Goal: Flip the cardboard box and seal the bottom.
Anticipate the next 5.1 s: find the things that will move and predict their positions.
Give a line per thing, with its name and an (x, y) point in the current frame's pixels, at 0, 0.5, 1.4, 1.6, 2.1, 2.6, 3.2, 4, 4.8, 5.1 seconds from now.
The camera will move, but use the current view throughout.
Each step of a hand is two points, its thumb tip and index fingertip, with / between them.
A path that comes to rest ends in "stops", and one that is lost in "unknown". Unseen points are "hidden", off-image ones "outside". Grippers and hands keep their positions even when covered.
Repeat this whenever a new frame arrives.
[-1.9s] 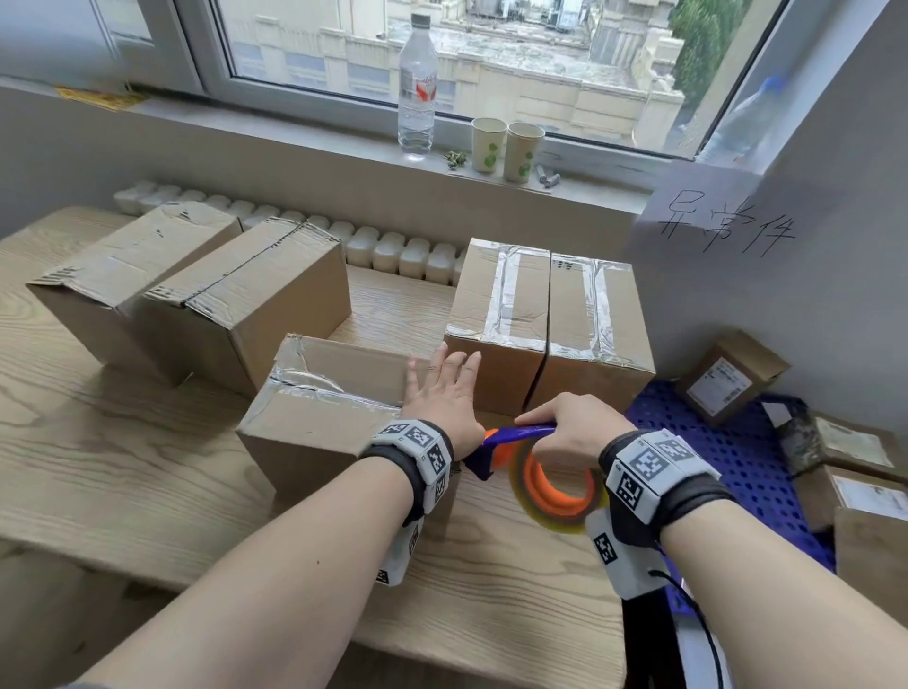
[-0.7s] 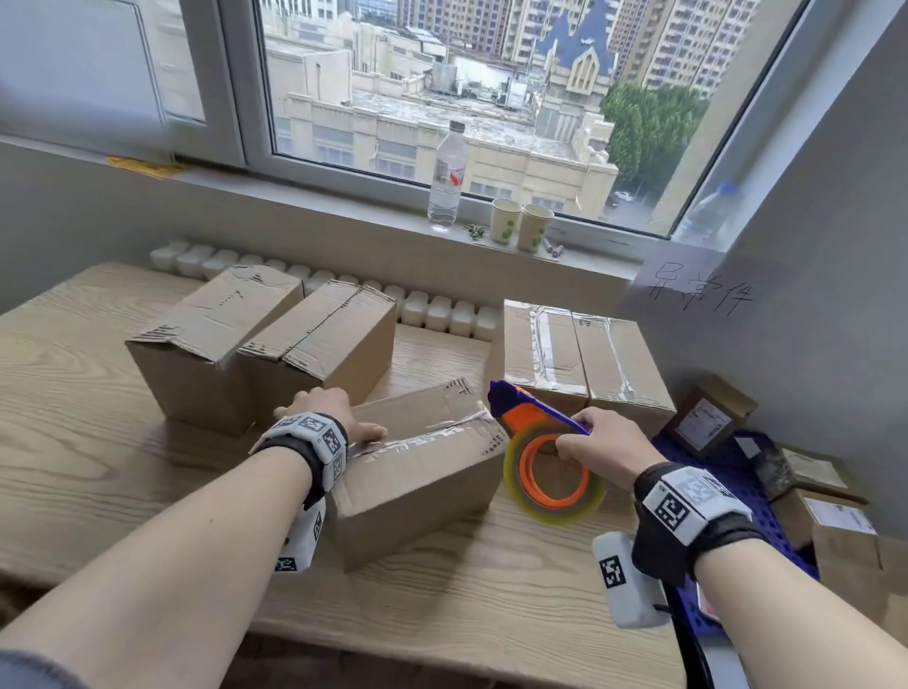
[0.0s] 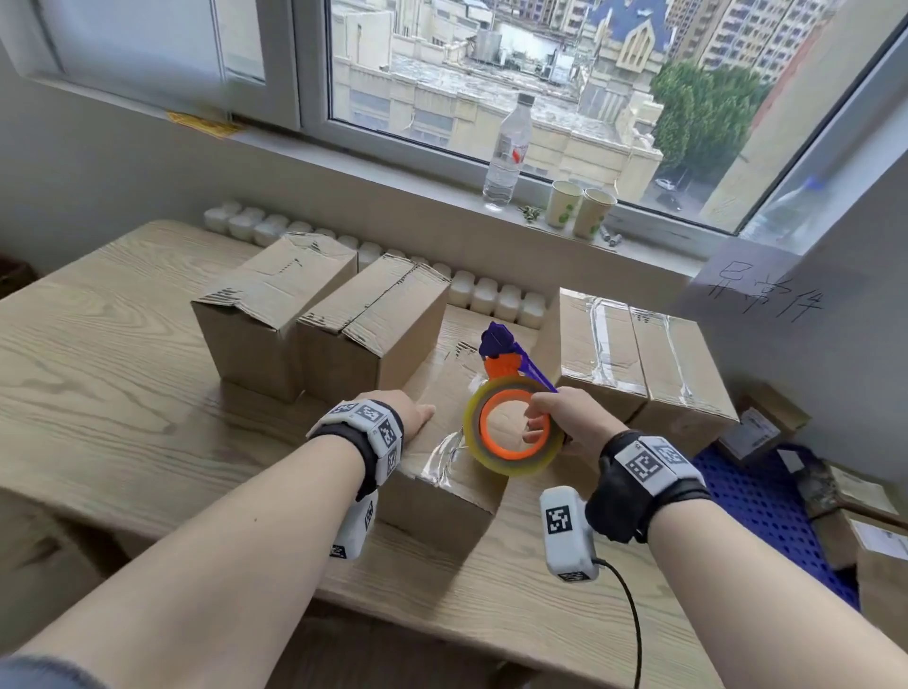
taped cardboard box: (447, 452) (469, 459) (469, 459) (469, 459) (469, 459) (469, 459) (469, 459) (485, 447) (491, 452) (492, 451)
blue and orange tape dispenser: (512, 408) (556, 390) (520, 426) (516, 442) (598, 507) (588, 503) (578, 499) (587, 498) (696, 524) (664, 527)
left hand: (432, 403)/(391, 414) (437, 341)/(427, 365) (431, 379)/(425, 386) (417, 400)/(409, 411) (407, 454)/(373, 479) (409, 450)/(372, 479) (412, 458)/(392, 494) (485, 458)/(406, 412) (485, 464)/(411, 411) (489, 467)/(411, 413)
right hand: (525, 417)/(527, 416) (564, 393)/(568, 356) (531, 425)/(496, 347) (523, 441)/(479, 368) (607, 502)/(541, 441) (598, 497)/(528, 443) (591, 495)/(517, 447) (591, 490)/(521, 442) (711, 526)/(639, 469) (683, 518)/(603, 478)

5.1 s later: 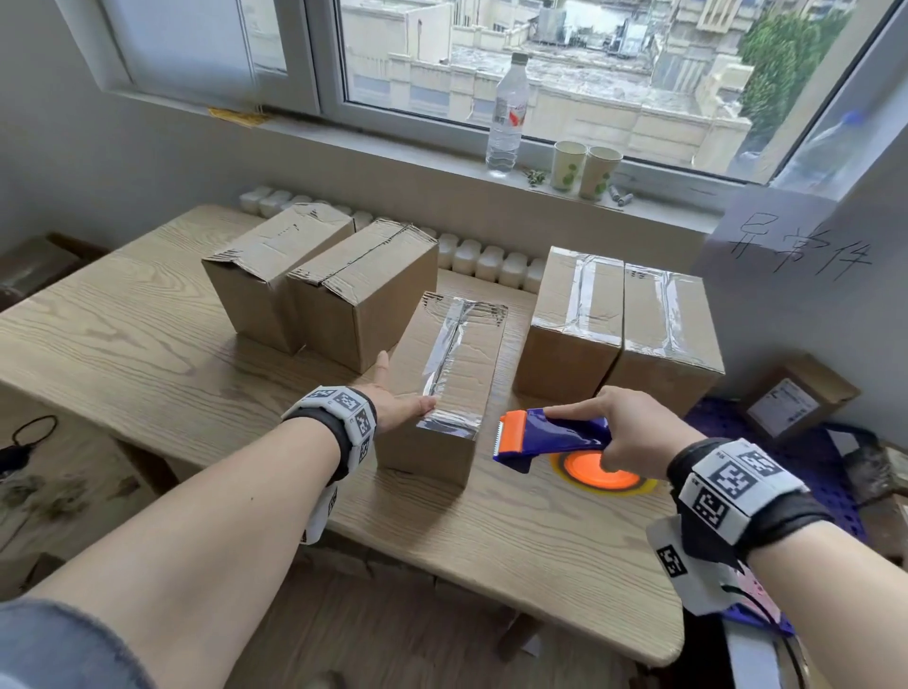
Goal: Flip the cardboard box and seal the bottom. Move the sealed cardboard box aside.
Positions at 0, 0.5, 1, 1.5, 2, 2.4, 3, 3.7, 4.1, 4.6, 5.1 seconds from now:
taped cardboard box: (443, 386) (445, 382) (439, 382) (439, 379) (435, 372) (426, 375) (417, 370) (421, 376) (424, 375) (377, 382) (378, 385)
blue and orange tape dispenser: (585, 452) (563, 448) (559, 465) (556, 458) (543, 466) (501, 471) stops
left hand: (436, 399)/(375, 353) (438, 398)/(383, 349) (443, 405)/(389, 344) (429, 370)/(385, 340) (414, 367)/(409, 337) (419, 371)/(417, 339) (422, 414)/(419, 343) (376, 425)/(418, 355) (387, 411)/(417, 360) (345, 366)/(316, 391) (326, 370)/(304, 408)
right hand: (614, 448)/(535, 408) (593, 438)/(517, 403) (576, 458)/(521, 420) (567, 462)/(575, 425) (549, 463)/(564, 450) (446, 395)/(455, 373) (417, 417)/(445, 389) (481, 442)/(442, 392) (470, 434)/(451, 396) (398, 396)/(388, 383) (433, 353)/(467, 304)

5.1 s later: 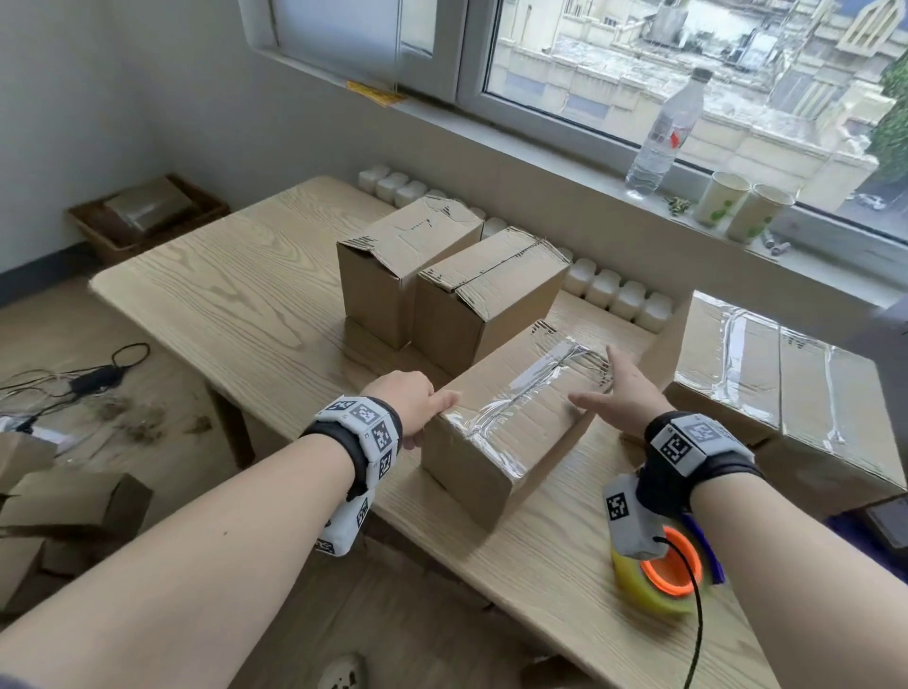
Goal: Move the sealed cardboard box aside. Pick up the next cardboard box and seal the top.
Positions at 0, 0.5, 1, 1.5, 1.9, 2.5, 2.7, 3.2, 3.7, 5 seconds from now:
taped cardboard box: (514, 420) (511, 450) (543, 514) (553, 447) (559, 436) (550, 427) stops
blue and orange tape dispenser: (664, 564) (664, 564) (664, 564) (664, 564) (664, 564) (678, 555) (676, 555) (760, 526) (759, 468) (738, 552)
left hand: (457, 390)/(425, 422) (457, 383)/(412, 373) (496, 416)/(471, 406) (539, 412)/(523, 394) (582, 388)/(581, 342) (702, 469)/(702, 448) (701, 468)/(701, 450) (681, 403)/(679, 382) (601, 337)/(590, 373) (482, 420)/(448, 446)
right hand: (568, 394)/(609, 345) (574, 442)/(602, 404) (579, 459)/(605, 476) (607, 466)/(609, 415) (672, 451)/(666, 424) (681, 555)/(683, 525) (685, 562)/(688, 544) (748, 513)/(733, 497) (746, 451)/(734, 393) (700, 519)/(661, 428)

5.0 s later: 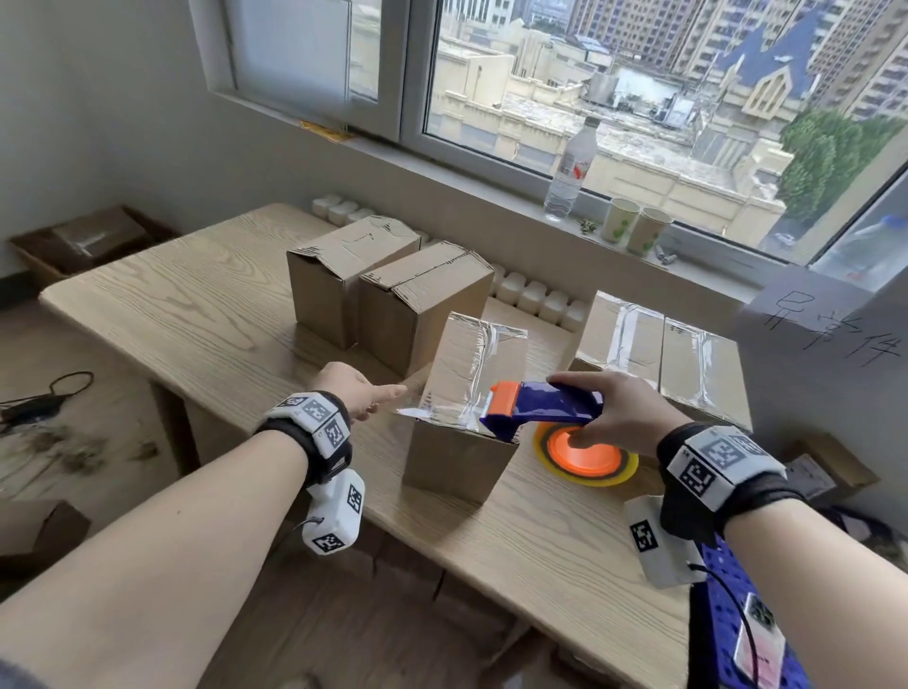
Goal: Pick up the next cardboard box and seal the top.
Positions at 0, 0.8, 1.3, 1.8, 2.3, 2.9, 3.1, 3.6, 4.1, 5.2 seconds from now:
taped cardboard box: (464, 405) (464, 405) (464, 405) (473, 399) (479, 398) stops
blue and orange tape dispenser: (570, 430) (563, 431) (562, 431) (559, 432) (570, 434) (645, 452) (634, 459) (643, 464) (625, 475) (576, 488)
left hand: (407, 384)/(379, 408) (411, 399)/(382, 424) (415, 403)/(380, 411) (462, 411)/(432, 374) (481, 408)/(452, 368) (493, 417)/(455, 371) (494, 421)/(455, 372) (496, 424)/(455, 372) (498, 424)/(456, 372) (487, 413)/(452, 368)
right hand: (573, 442)/(545, 377) (572, 439)/(530, 381) (571, 433)/(523, 381) (564, 438)/(522, 384) (571, 443)/(522, 384) (658, 465)/(601, 400) (647, 474)/(593, 408) (657, 479)/(607, 408) (641, 482)/(584, 425) (587, 495)/(592, 472)

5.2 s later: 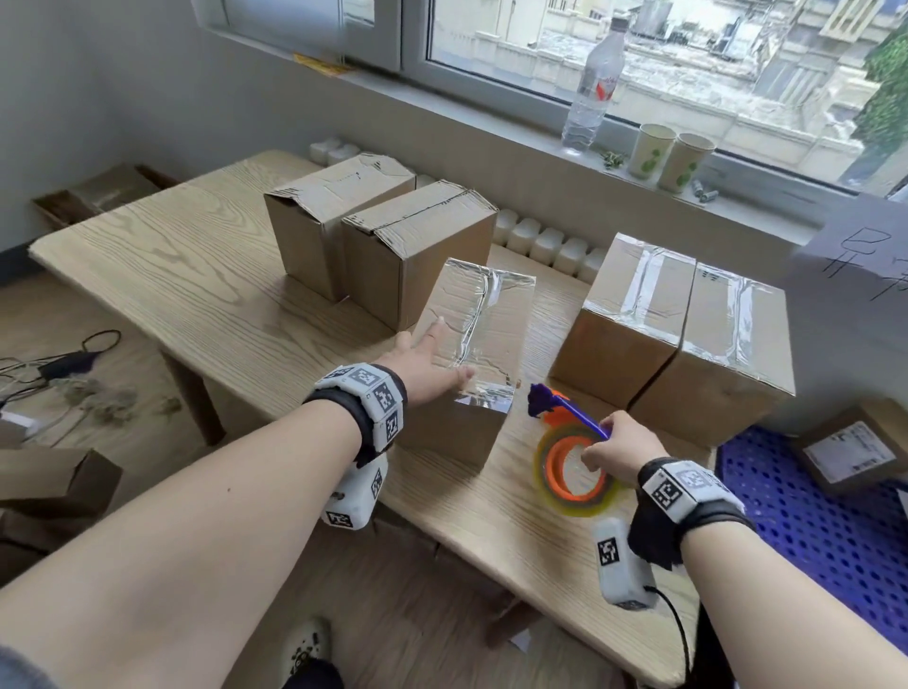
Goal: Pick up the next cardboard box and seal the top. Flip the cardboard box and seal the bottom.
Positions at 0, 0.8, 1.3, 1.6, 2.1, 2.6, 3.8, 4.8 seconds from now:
taped cardboard box: (468, 358) (462, 348) (457, 345) (459, 346) (456, 349) (461, 348) (462, 345) (517, 234)
blue and orange tape dispenser: (572, 455) (568, 475) stops
left hand: (472, 369)/(437, 319) (445, 367)/(447, 324) (440, 390)/(442, 341) (416, 389)/(442, 341) (373, 399)/(444, 330) (404, 393)/(451, 326) (441, 323)/(419, 333) (496, 230)/(485, 224)
right hand: (588, 462)/(597, 436) (465, 379)/(473, 353) (451, 396)/(468, 360) (508, 402)/(471, 359) (539, 418)/(482, 354) (505, 407)/(487, 354) (473, 354)/(498, 356) (549, 250)/(575, 223)

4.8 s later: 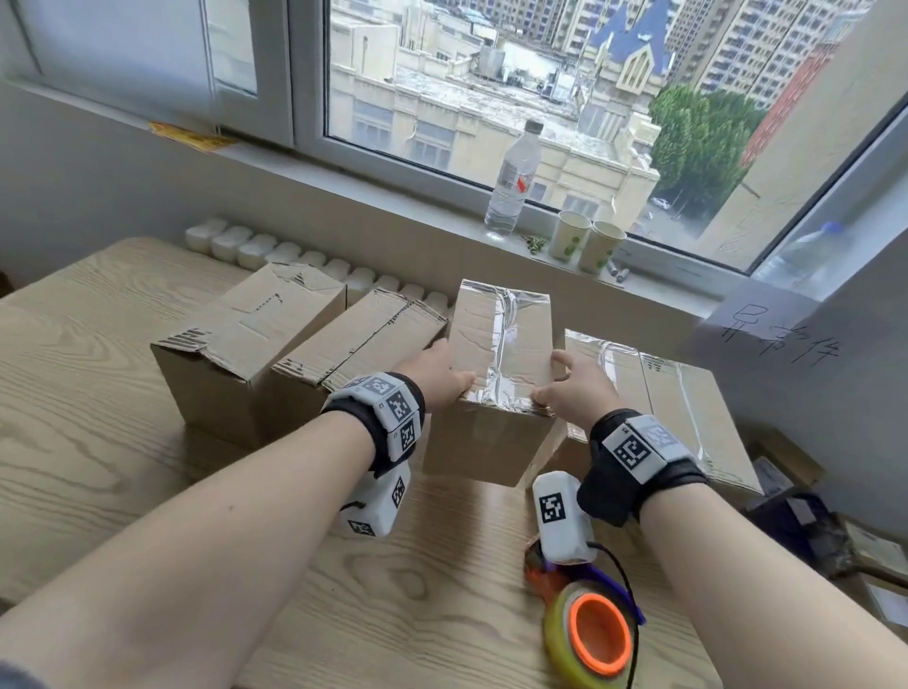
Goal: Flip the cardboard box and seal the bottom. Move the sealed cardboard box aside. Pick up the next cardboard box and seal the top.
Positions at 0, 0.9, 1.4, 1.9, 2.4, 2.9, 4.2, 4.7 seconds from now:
taped cardboard box: (494, 376) (513, 373) stops
blue and orange tape dispenser: (589, 618) (589, 618) (589, 618) (589, 618) (589, 618) (589, 618) (563, 620) (602, 557)
cardboard box with untaped top flaps: (355, 355) (358, 368) (367, 380) (357, 397) (379, 462) (413, 506) (358, 487) (358, 487)
left hand: (470, 373)/(449, 357) (404, 329)/(390, 300) (352, 386)/(339, 347) (267, 411)/(265, 378) (308, 417)/(276, 383) (365, 464)/(340, 417) (602, 534)/(592, 519) (586, 451)/(583, 441)
right hand: (535, 395)/(549, 355) (502, 346)/(493, 329) (415, 359)/(433, 319) (399, 347)/(426, 330) (438, 423)/(455, 447) (507, 494)/(512, 512) (601, 616)/(593, 578) (634, 545)/(648, 538)

